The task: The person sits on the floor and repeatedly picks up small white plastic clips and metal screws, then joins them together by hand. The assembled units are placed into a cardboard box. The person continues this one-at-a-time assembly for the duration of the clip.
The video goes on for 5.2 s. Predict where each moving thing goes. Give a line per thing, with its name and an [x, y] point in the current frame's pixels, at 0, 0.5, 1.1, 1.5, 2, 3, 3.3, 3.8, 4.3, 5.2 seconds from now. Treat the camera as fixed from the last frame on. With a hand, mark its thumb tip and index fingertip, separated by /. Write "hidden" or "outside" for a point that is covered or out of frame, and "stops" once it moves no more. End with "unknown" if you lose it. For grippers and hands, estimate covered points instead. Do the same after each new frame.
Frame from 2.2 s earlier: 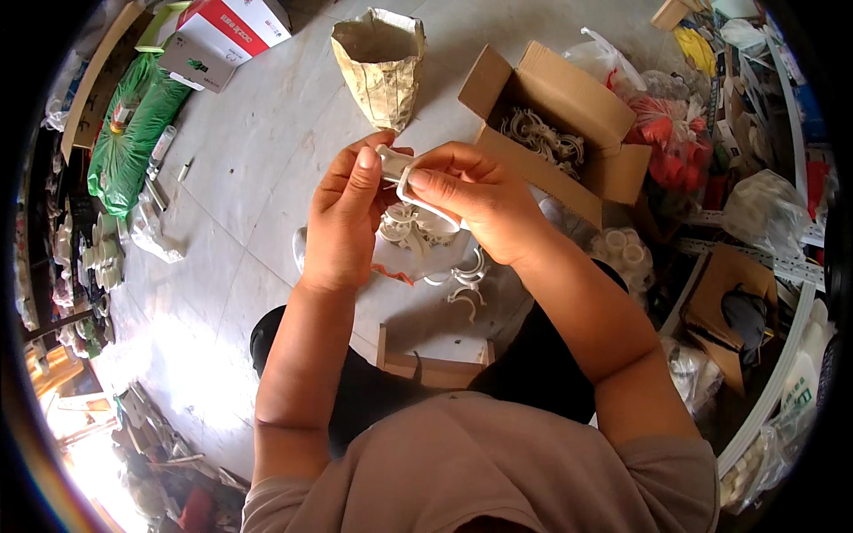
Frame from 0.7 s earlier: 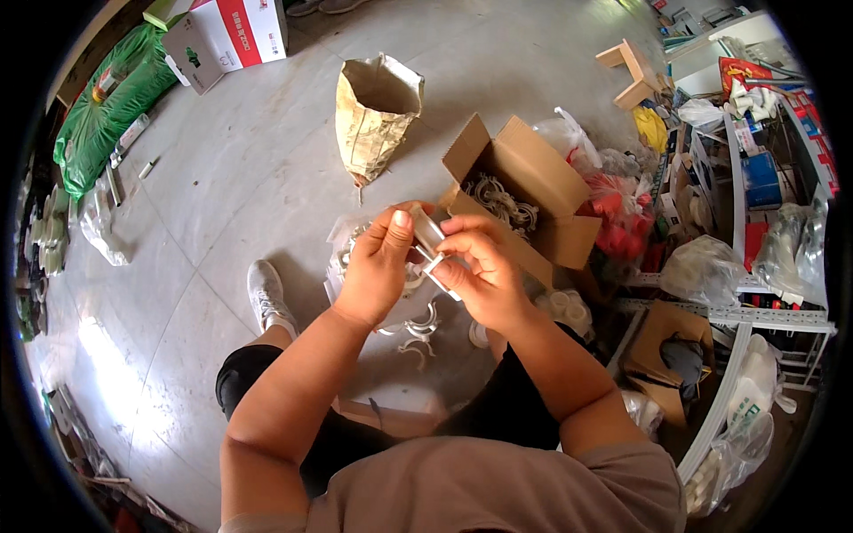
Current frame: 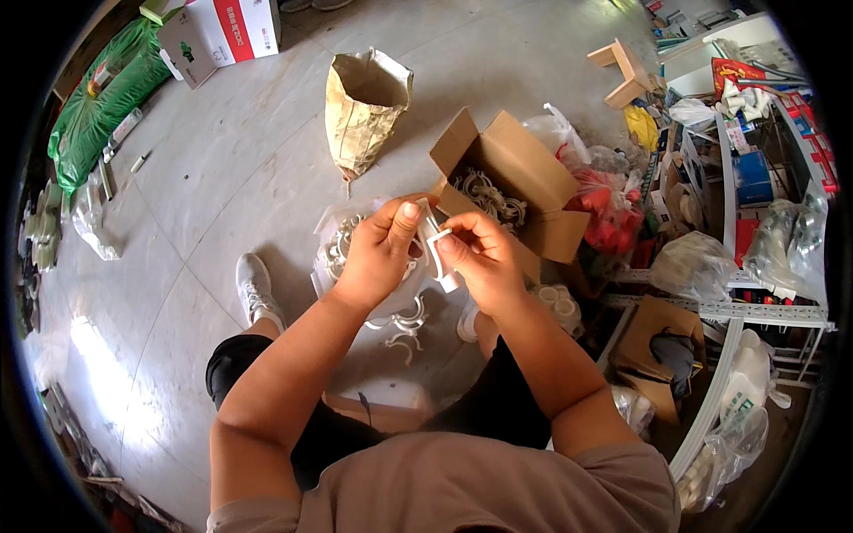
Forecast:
white plastic pipe clip: [435, 244] [427, 234] [425, 238] [426, 233] [429, 229] [437, 233] [444, 225] [460, 225] [462, 259] [436, 291]
left hand: [413, 205]/[432, 208] [456, 291]/[430, 206] [443, 279]/[424, 211] [445, 270]/[421, 199] [438, 268]/[424, 206] [441, 259]/[427, 216] [450, 261]/[423, 195] [365, 180]/[379, 177] [336, 193]/[353, 188] [311, 190]/[326, 185]
right hand: [444, 240]/[443, 233] [439, 234]/[444, 222] [432, 241]/[438, 233] [435, 238]/[435, 222] [438, 232]/[437, 216] [440, 229]/[447, 211] [455, 220]/[455, 195] [507, 194]/[482, 175] [465, 248]/[462, 238] [459, 258]/[464, 256]

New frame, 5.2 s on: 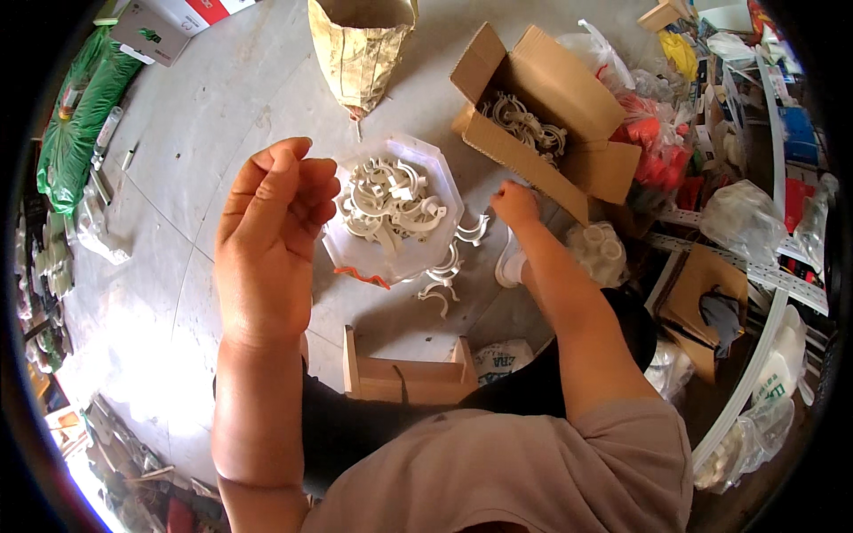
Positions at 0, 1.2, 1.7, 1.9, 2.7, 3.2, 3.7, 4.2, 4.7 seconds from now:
white plastic pipe clip: hidden [464, 200] [456, 173] [455, 174] [465, 179] [492, 182] [467, 168] [468, 167] [455, 184]
left hand: [276, 162]/[300, 147] [295, 115]/[322, 110] [416, 159]/[416, 129] [420, 138]/[431, 126] [461, 195]/[467, 136] [445, 160]/[473, 140] [435, 134]/[445, 153] [416, 125]/[436, 132] [423, 153]/[431, 156]
right hand: [495, 196]/[501, 194] [468, 166]/[461, 150] [440, 216]/[468, 152] [448, 214]/[483, 131] [482, 190]/[475, 151] [506, 178]/[501, 166] [478, 176]/[493, 177] [481, 172]/[488, 172] [467, 194]/[481, 190]

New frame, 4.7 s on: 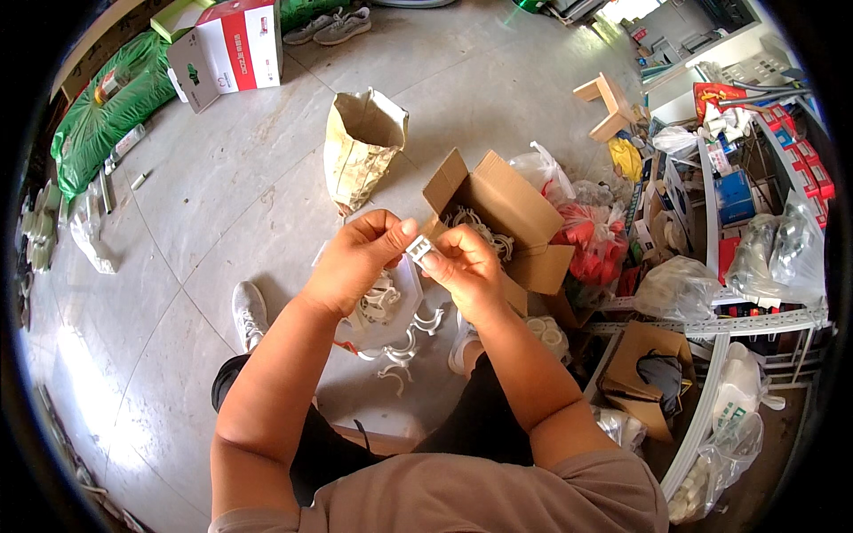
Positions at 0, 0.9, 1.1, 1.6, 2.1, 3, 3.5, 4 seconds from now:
white plastic pipe clip: [421, 252] [441, 258] [436, 252] [434, 251] [435, 251] [434, 262] [493, 252] [450, 242]
left hand: [406, 232]/[409, 235] [425, 235]/[422, 225] [423, 227]/[418, 218] [419, 226]/[411, 222] [425, 224]/[418, 220] [410, 244]/[415, 239] [415, 233]/[428, 232] [411, 222]/[417, 233]
right hand: [427, 258]/[435, 257] [447, 250]/[453, 245] [442, 246]/[446, 239] [438, 246]/[442, 241] [442, 245]/[448, 242] [438, 261]/[436, 260] [528, 212]/[510, 222] [482, 214]/[476, 191]

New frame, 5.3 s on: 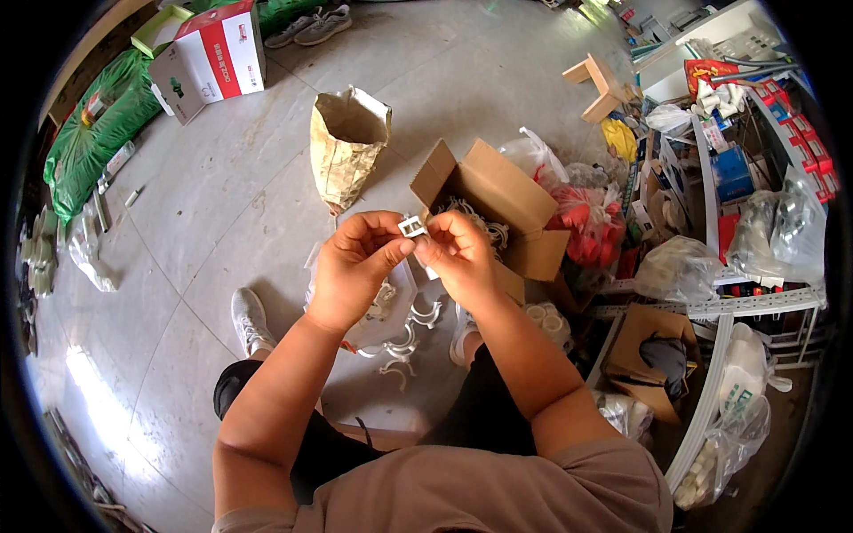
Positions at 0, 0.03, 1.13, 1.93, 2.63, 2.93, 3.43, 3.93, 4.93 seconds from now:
left hand: [404, 242]/[400, 220] [406, 244]/[401, 222] [412, 254]/[405, 235] [381, 217]/[392, 239] [392, 233]/[399, 233] [392, 238]/[395, 238] [391, 239]/[390, 230] [378, 237]/[376, 223] [375, 240]/[382, 229]
right hand: [420, 240]/[425, 237] [420, 241]/[424, 239] [424, 253]/[420, 219] [420, 260]/[413, 232] [419, 254]/[412, 228] [419, 257]/[415, 235] [420, 254]/[415, 233] [417, 260]/[409, 239] [423, 259]/[419, 241]

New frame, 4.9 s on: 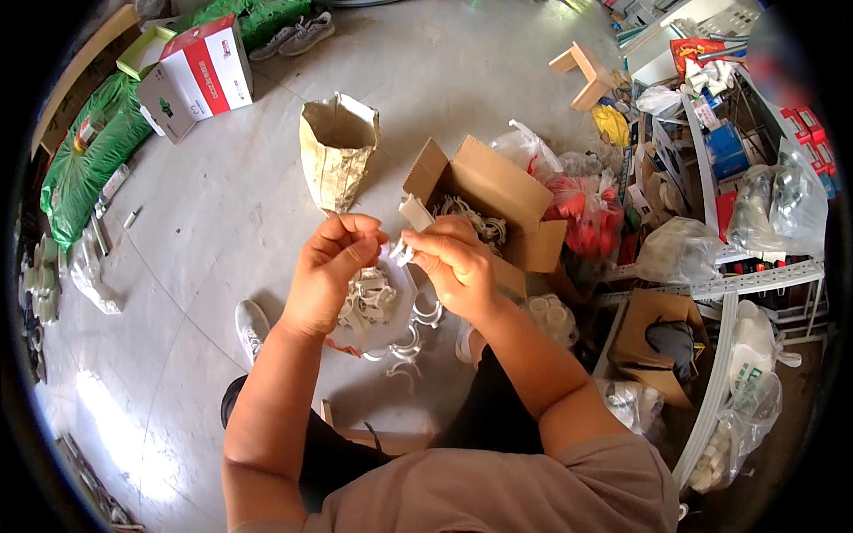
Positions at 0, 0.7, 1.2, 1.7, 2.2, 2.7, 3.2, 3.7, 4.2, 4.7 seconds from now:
white plastic pipe clip: hidden hidden hidden [355, 281] [373, 281] [412, 277] [413, 280] [411, 279] [431, 270] [433, 245]
left hand: [366, 241]/[372, 229] [290, 222]/[296, 214] [253, 225]/[262, 217] [254, 220]/[259, 213] [317, 216]/[322, 212] [376, 242]/[384, 247] [381, 246]/[387, 245] [382, 243]/[384, 241] [370, 244]/[370, 229] [387, 260]/[394, 244]
right hand: [416, 256]/[410, 238] [467, 222]/[465, 202] [359, 267]/[358, 258] [357, 293]/[353, 276] [396, 240]/[368, 250] [422, 238]/[400, 254] [424, 246]/[402, 260] [422, 242]/[403, 261] [460, 221]/[432, 243] [464, 201]/[427, 209]

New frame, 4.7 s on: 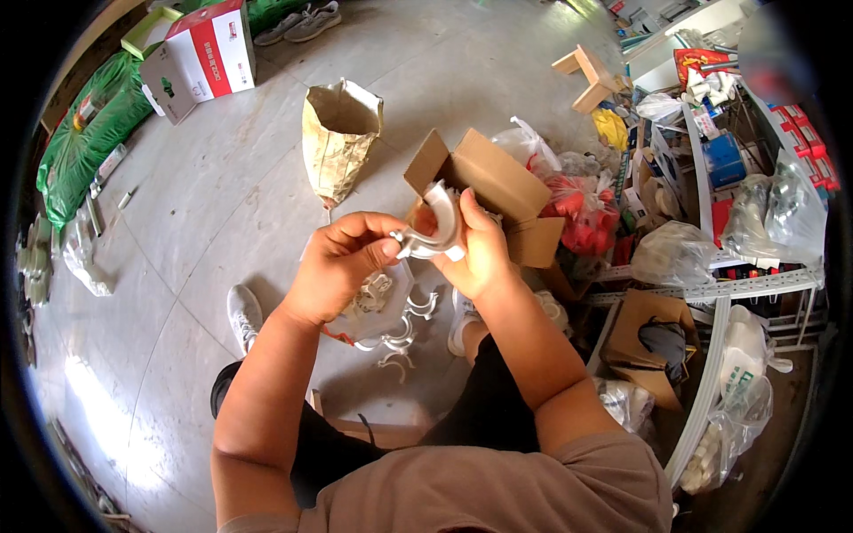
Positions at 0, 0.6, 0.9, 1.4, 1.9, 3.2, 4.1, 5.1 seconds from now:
white plastic pipe clip: [437, 232] [409, 232] [408, 236] [398, 234] [393, 234] [415, 227] [407, 233] hidden
left hand: [392, 243]/[399, 228] [390, 229]/[398, 227] [388, 225]/[393, 233] [377, 219]/[382, 228] [374, 217]/[379, 225] [388, 220]/[393, 212] [381, 218]/[382, 200] [236, 207]/[238, 199]
right hand: [469, 190]/[432, 197] [415, 241]/[412, 238] [417, 241]/[409, 238] [405, 242]/[404, 242] [400, 246]/[405, 239] [419, 239]/[417, 233] [414, 238]/[412, 236] [353, 259]/[358, 254]

